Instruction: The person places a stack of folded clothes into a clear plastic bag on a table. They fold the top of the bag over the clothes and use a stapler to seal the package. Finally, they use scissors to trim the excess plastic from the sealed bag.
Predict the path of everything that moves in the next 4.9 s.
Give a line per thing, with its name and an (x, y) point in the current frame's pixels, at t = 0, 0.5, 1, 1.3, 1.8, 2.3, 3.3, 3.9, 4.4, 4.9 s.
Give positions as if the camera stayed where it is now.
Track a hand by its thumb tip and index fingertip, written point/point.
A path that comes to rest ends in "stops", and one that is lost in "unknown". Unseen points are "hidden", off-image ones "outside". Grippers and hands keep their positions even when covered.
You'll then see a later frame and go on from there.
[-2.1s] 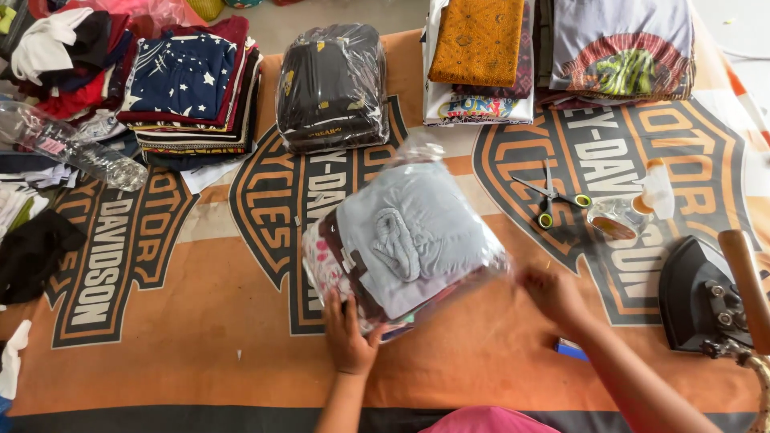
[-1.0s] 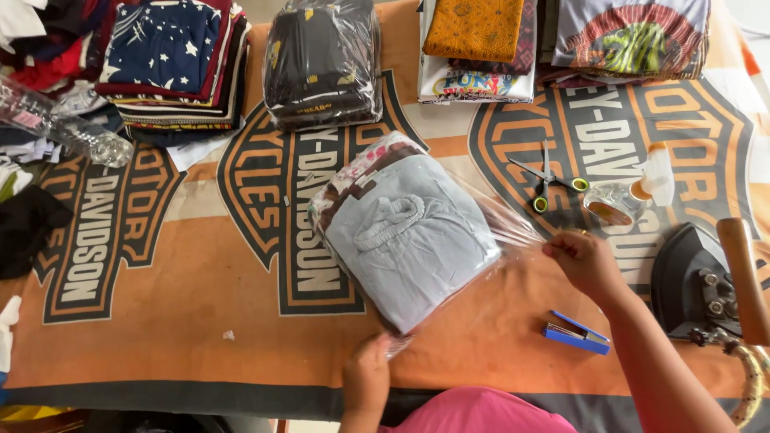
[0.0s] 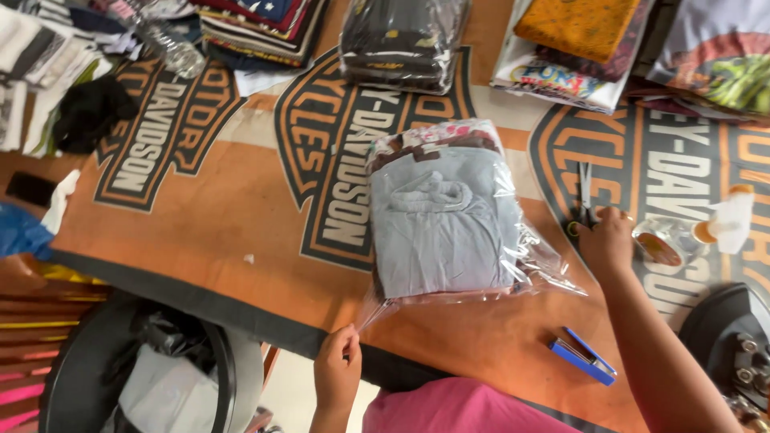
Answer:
clear plastic bag of folded clothes with light blue garment on top: (443, 216) (438, 220) (442, 222) (446, 219) (448, 218) (449, 220) (425, 203) stops
scissors with black and green handles: (586, 210) (606, 272) (434, 391) (388, 368) (383, 353) (380, 359) (478, 336) (456, 351) (483, 384) (452, 368)
left hand: (353, 340)/(353, 329) (351, 337)/(352, 331) (355, 334)/(356, 329) (359, 329)/(356, 325) (362, 325)/(358, 321) (367, 343)/(359, 348) (399, 278)/(390, 270) (450, 346)/(440, 325) (440, 327)/(433, 322) (416, 324)/(418, 319)
right hand: (579, 227)/(596, 219) (599, 287)/(604, 291) (441, 412)/(443, 396) (390, 395)/(393, 375) (385, 383)/(388, 365) (391, 375)/(385, 363) (459, 338)/(479, 328) (445, 368)/(448, 342) (491, 404)/(477, 397) (451, 405)/(446, 380)

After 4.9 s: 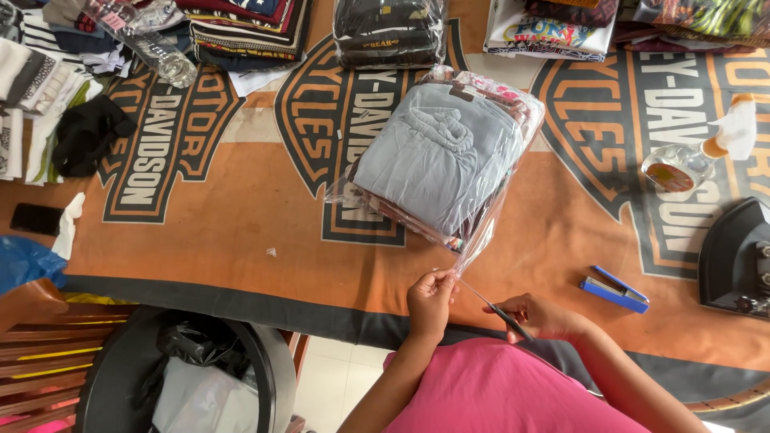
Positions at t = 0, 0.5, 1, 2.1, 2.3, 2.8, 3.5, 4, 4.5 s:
scissors with black and green handles: (496, 309) (489, 300) (486, 298) (480, 298) (485, 299) (479, 296) (579, 227) (623, 241) (625, 236)
left hand: (453, 276)/(453, 272) (451, 272)/(446, 272) (455, 274)/(450, 274) (456, 276)/(450, 276) (455, 276)/(449, 277) (455, 277)/(448, 276) (381, 284)/(381, 261) (388, 259)/(367, 246) (338, 108)/(354, 114)
right hand: (500, 346)/(490, 326) (496, 336)/(480, 310) (494, 332)/(477, 310) (492, 327)/(484, 325) (495, 332)/(490, 326) (484, 327)/(487, 320) (565, 267)/(578, 226) (630, 271)/(642, 247) (558, 136)/(554, 151)

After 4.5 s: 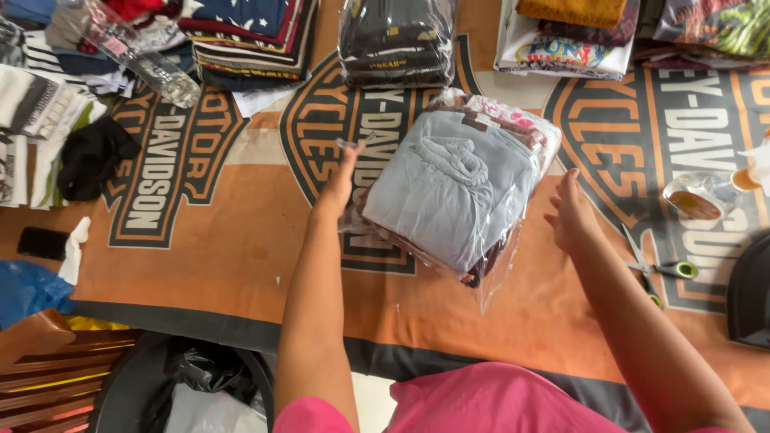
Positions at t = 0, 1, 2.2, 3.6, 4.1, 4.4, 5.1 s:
clear plastic bag of folded clothes with light blue garment on top: (457, 188) (476, 214) (472, 228) (466, 226) (468, 220) (470, 215) (464, 214)
left hand: (347, 144)/(362, 144) (395, 261)/(398, 234) (560, 307)/(581, 288) (577, 292)/(564, 298) (587, 291)/(568, 289) (575, 278)/(562, 281) (577, 280)/(568, 281)
right hand: (576, 168)/(570, 178) (559, 208)/(545, 217) (562, 292)/(554, 291) (537, 302)/(536, 295) (572, 291)/(567, 291) (557, 287)/(557, 288) (553, 291)/(556, 291)

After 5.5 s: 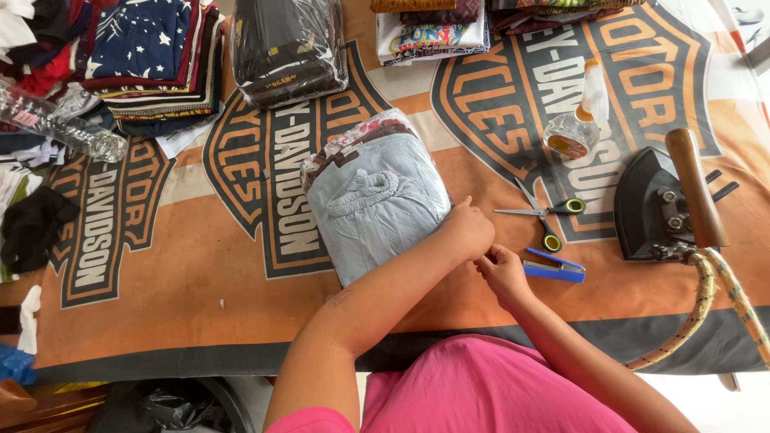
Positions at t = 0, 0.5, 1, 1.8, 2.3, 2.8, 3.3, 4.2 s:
blue stapler: (555, 267) (555, 267) (555, 267) (555, 267) (546, 260) (533, 258) (507, 234) (497, 216)
left hand: (483, 240)/(482, 242) (486, 239)/(482, 241) (488, 259)/(475, 236) (489, 245)/(482, 240) (470, 254)/(470, 238) (469, 243)/(470, 231) (490, 231)/(478, 229) (490, 222)/(480, 226)
right hand: (476, 255)/(477, 259) (463, 253)/(466, 246) (470, 258)/(473, 251) (464, 265)/(460, 250) (525, 274)/(540, 242) (532, 256)/(547, 244) (521, 218)/(509, 221) (513, 201)/(496, 215)

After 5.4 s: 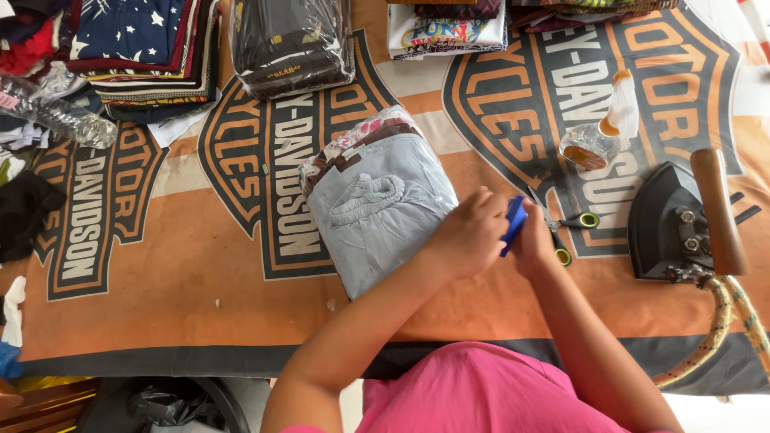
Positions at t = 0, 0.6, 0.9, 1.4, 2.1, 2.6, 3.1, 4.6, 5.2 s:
clear plastic bag of folded clothes with light blue garment on top: (379, 200) (383, 219) (382, 207) (388, 187) (390, 187) (389, 183) stops
blue stapler: (513, 224) (585, 250) stops
left hand: (494, 241)/(492, 232) (317, 243)/(304, 213) (358, 284)/(367, 264) (429, 316)/(435, 307) (472, 255)/(473, 248) (480, 241)/(467, 242) (476, 250)/(473, 246) (483, 245)/(474, 240) (476, 246)/(471, 241)
right hand: (523, 200)/(510, 212) (473, 276)/(488, 253) (471, 237)/(482, 226) (469, 256)/(478, 231) (472, 240)/(477, 240) (458, 259)/(470, 249) (462, 250)/(457, 244) (448, 254)/(449, 247) (455, 250)/(464, 245)

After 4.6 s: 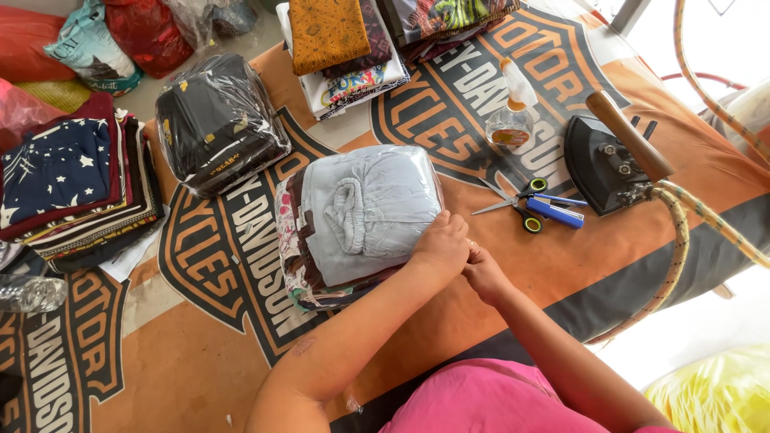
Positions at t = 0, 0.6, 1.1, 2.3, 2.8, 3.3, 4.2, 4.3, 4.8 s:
blue stapler: (557, 210) (557, 210) (557, 210) (557, 210) (557, 210) (535, 202) (553, 213) (541, 215) (475, 223)
left hand: (470, 243)/(460, 244) (464, 247)/(458, 245) (465, 243)/(456, 241) (466, 244)/(460, 241) (466, 241)/(461, 242) (466, 230)/(461, 234) (465, 228)/(462, 231) (466, 227)/(463, 231) (474, 219)/(463, 224)
right hand: (443, 264)/(442, 257) (448, 258)/(454, 250) (446, 263)/(458, 267) (442, 265)/(446, 253) (459, 254)/(460, 236) (523, 227)/(540, 191) (575, 191)/(558, 189) (576, 185)/(538, 190) (503, 205)/(481, 214)

